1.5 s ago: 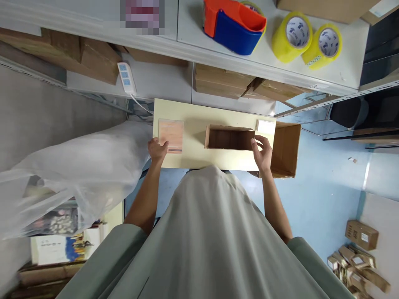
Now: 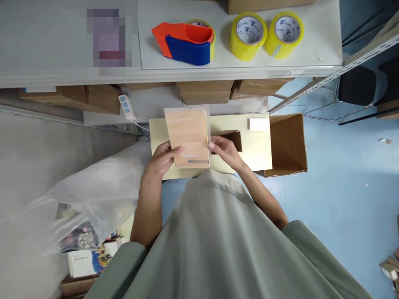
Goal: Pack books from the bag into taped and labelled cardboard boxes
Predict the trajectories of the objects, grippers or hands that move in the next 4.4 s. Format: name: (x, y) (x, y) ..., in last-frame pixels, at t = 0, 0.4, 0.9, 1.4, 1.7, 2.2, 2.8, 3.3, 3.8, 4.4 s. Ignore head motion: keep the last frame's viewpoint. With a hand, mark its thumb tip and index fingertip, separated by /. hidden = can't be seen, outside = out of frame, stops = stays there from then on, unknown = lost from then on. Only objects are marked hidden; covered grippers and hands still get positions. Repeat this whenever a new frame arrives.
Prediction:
peach-colored book: (188, 136) (217, 135) (219, 135) (213, 146) (212, 148) (214, 147) (218, 145) (218, 145) (218, 145) hidden
left hand: (184, 148)/(183, 142) (212, 147)/(206, 144) (205, 157)/(208, 153) (204, 157)/(207, 157) (204, 157)/(207, 157) (203, 158)/(206, 159) (207, 158)/(204, 156) (211, 160)/(210, 157) (204, 147)/(198, 136) (203, 148)/(204, 145)
right hand: (208, 144)/(203, 142) (226, 138)/(225, 143) (230, 132)/(228, 136) (225, 144)/(222, 147) (223, 147)/(220, 150) (226, 145)/(223, 147) (232, 151)/(234, 148) (225, 160)/(226, 152) (236, 149)/(237, 142) (236, 150)/(234, 145)

